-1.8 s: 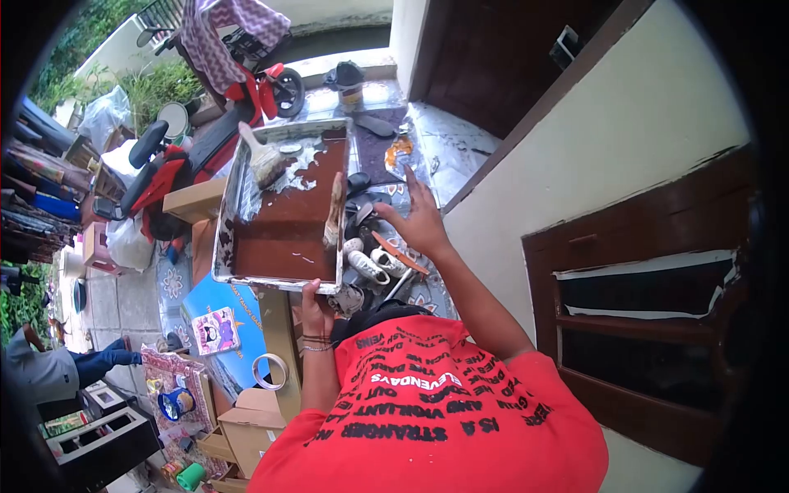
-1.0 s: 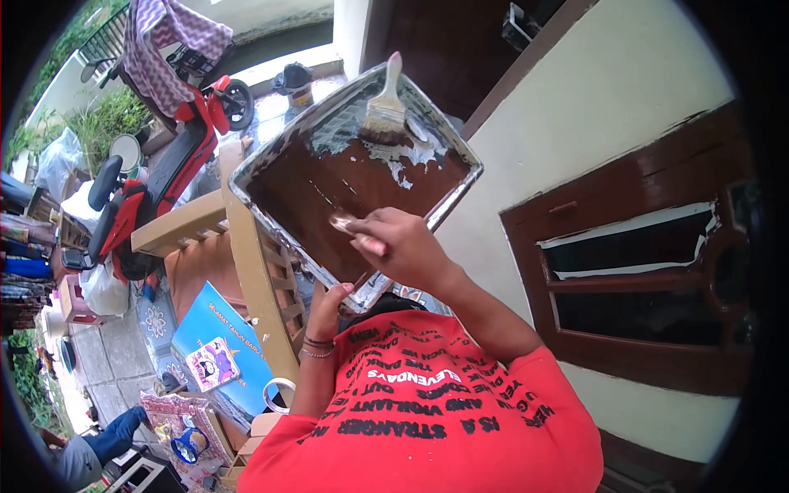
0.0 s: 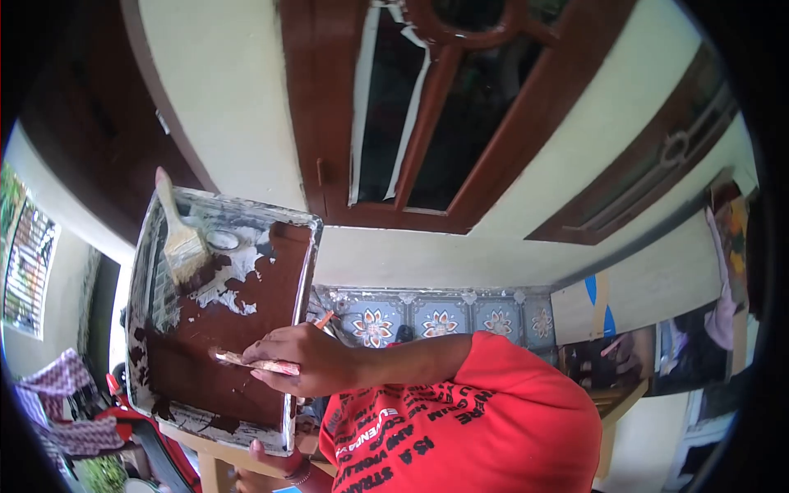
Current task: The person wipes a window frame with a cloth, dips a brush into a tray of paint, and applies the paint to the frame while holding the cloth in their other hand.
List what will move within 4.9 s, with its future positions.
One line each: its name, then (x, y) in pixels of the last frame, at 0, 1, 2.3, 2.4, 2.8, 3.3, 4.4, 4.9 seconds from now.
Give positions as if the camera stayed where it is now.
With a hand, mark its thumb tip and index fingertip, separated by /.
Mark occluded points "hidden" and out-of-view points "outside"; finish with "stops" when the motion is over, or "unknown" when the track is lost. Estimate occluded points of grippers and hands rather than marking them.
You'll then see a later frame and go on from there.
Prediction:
paint tray with brown paint: (224, 318) (203, 307) (196, 296) (196, 294) (201, 292) (196, 294) (194, 298) (201, 294)
narrow paintbrush with pink-tipped handle: (253, 361) (402, 269) (433, 150) (429, 139) (433, 136) (427, 132) (401, 207) (402, 195)
wide white paintbrush: (181, 240) (160, 232) (153, 237) (154, 234) (159, 233) (153, 232) (155, 232) (162, 230)
left hand: (280, 430)/(251, 441) (258, 426)/(241, 422) (253, 412)/(243, 389) (256, 412)/(247, 388) (265, 409)/(251, 395) (260, 411)/(250, 389) (252, 415)/(239, 392) (257, 408)/(240, 384)
right hand: (262, 375)/(253, 359) (416, 283)/(412, 268) (430, 158)/(435, 148) (428, 148)/(433, 139) (430, 143)/(436, 135) (424, 139)/(430, 133) (399, 213)/(403, 205) (400, 201)/(405, 193)

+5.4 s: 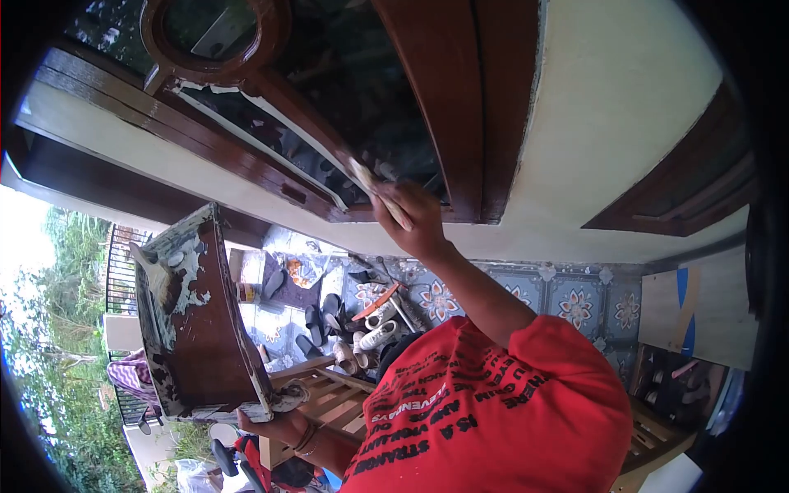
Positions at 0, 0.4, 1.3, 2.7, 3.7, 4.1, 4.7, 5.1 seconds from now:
narrow paintbrush with pink-tipped handle: (377, 191) (394, 204) (424, 243) (407, 220) (414, 221) (436, 218) (409, 223) (436, 208)
wide white paintbrush: (155, 276) (155, 278) (159, 275) (160, 280) (161, 279) (161, 282) (165, 290) (164, 294)
paint-stained cloth: (287, 397) (286, 394) (285, 394) (279, 392) (275, 391) (272, 390) (261, 387) (259, 386)
left hand: (239, 413)/(237, 387) (237, 412)/(236, 385) (234, 412)/(240, 384) (230, 406)/(231, 380) (227, 402)/(231, 377) (223, 400)/(230, 376) (216, 395)/(222, 373) (215, 394)/(223, 373)
right hand: (378, 203)/(380, 195) (394, 216)/(395, 204) (423, 249)/(425, 243) (410, 230)/(412, 222) (414, 233)/(417, 227) (435, 221)/(438, 217) (411, 229)/(413, 223) (434, 208)/(436, 205)

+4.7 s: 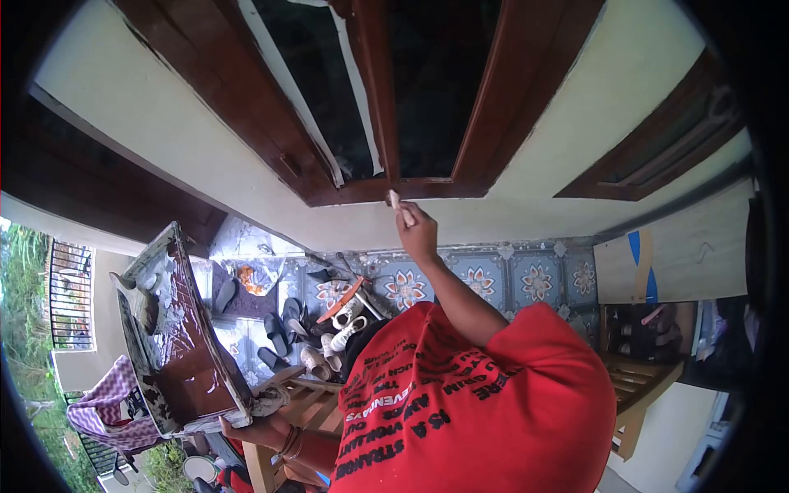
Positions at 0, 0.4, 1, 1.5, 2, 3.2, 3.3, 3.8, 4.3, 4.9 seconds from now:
paint tray with brown paint: (180, 335) (178, 338) (177, 339) (177, 341) (175, 343) (171, 346) (172, 352) (168, 362) (185, 379) (186, 376)
narrow paintbrush with pink-tipped handle: (399, 206) (423, 190) (429, 195) (418, 198) (449, 191) (351, 234) (295, 260) (224, 365) (243, 371) (238, 371)
wide white paintbrush: (139, 303) (137, 309) (136, 310) (136, 310) (138, 314) (134, 320) (135, 327) (134, 344) (156, 378) (154, 375)
paint-stained cloth: (268, 401) (263, 400) (261, 400) (263, 401) (259, 401) (261, 392) (269, 394) (268, 372) (269, 362) (274, 349)
left hand: (221, 420)/(219, 393) (217, 419)/(217, 393) (215, 419)/(215, 394) (215, 419)/(215, 392) (213, 419)/(213, 396) (222, 415)/(227, 391) (230, 414)/(233, 394) (241, 389)/(239, 377) (253, 386)/(246, 372) (255, 390)/(250, 367)
right hand: (403, 212)/(404, 205) (422, 191)/(423, 188) (429, 195)/(430, 194) (420, 203)/(420, 195) (446, 192)/(449, 186) (353, 240)/(350, 232) (306, 266)/(296, 257) (240, 357)/(225, 364) (267, 276)/(257, 278) (294, 235)/(289, 237)

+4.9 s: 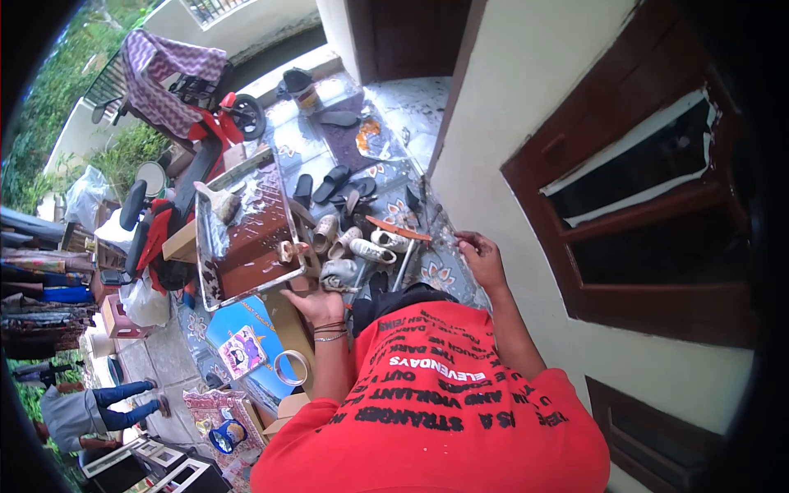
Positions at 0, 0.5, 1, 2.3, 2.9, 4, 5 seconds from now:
paint tray with brown paint: (249, 230) (297, 202) stops
wide white paintbrush: (219, 202) hidden hidden (264, 183) (264, 183) (264, 183) hidden
paint-stained cloth: (338, 274) (500, 236) (537, 285) (546, 241) (545, 223) (538, 252) (575, 267)
left hand: (286, 282)/(302, 258) (499, 229)/(499, 212) (534, 277)/(529, 266) (555, 234)/(557, 229) (554, 206)/(549, 202) (557, 241)/(554, 244) (580, 254)/(578, 264)
right hand: (462, 242)/(456, 234) (493, 247)/(492, 236) (548, 296)/(546, 285) (542, 266)/(535, 259) (541, 281)/(534, 274) (547, 280)/(540, 274) (578, 274)/(583, 269)

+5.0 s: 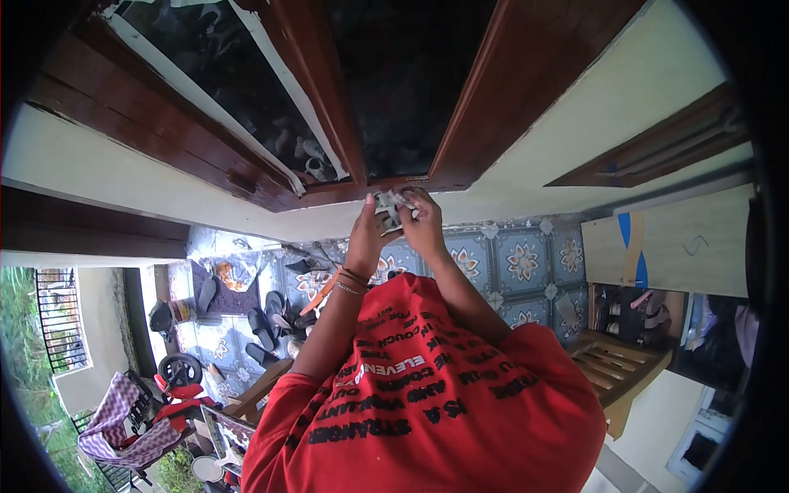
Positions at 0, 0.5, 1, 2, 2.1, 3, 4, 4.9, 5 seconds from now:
paint-stained cloth: (390, 208) (378, 234) (394, 213) (385, 235) (386, 236) (378, 172) (380, 187) (423, 185) (424, 185)
left hand: (374, 202)/(389, 202) (365, 204)/(366, 210) (389, 220)/(383, 210) (357, 219)/(350, 226) (359, 218)/(348, 217) (375, 187)/(397, 183) (384, 199)/(399, 197) (430, 198)/(443, 196) (432, 198)/(444, 196)
right hand: (400, 205)/(400, 193) (386, 230)/(383, 234) (400, 208)/(391, 206) (414, 236)/(418, 234) (411, 236)/(413, 235) (377, 176)/(377, 175) (382, 193)/(381, 187) (430, 197)/(429, 186) (431, 197)/(431, 184)

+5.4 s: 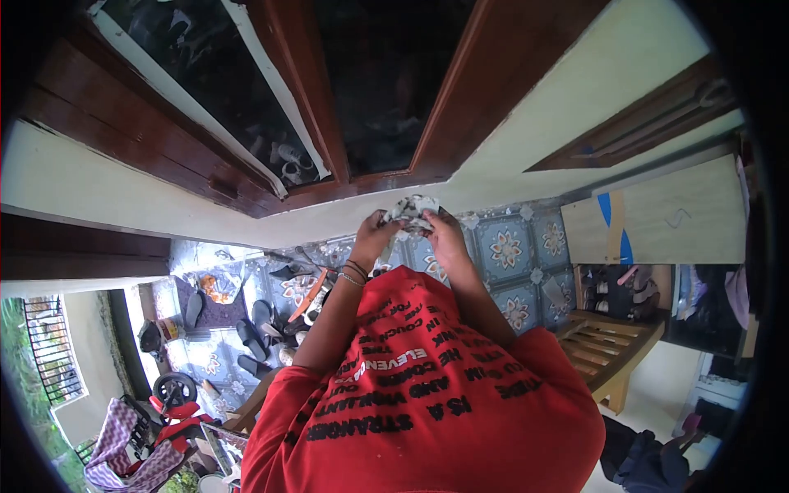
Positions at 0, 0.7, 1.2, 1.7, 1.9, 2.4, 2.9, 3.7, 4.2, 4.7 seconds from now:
paint-stained cloth: (408, 214) (378, 222) (401, 207) (397, 186) (395, 181) (370, 186) (365, 181) (417, 210) (377, 227) (316, 248)
left hand: (401, 224)/(399, 218) (368, 213)/(372, 201) (382, 211)/(387, 224) (391, 196)/(393, 210) (390, 189)/(391, 205) (367, 194)/(372, 205) (364, 190)/(370, 200) (404, 221)/(405, 219) (360, 216)/(364, 213) (291, 232)/(304, 225)
right hand: (427, 211)/(424, 206) (404, 230)/(395, 232) (412, 206)/(404, 205) (398, 180)/(397, 176) (393, 172)/(394, 169) (371, 179)/(371, 172) (373, 172)/(364, 169) (447, 191)/(429, 188) (411, 223)/(405, 224) (418, 212)/(408, 216)

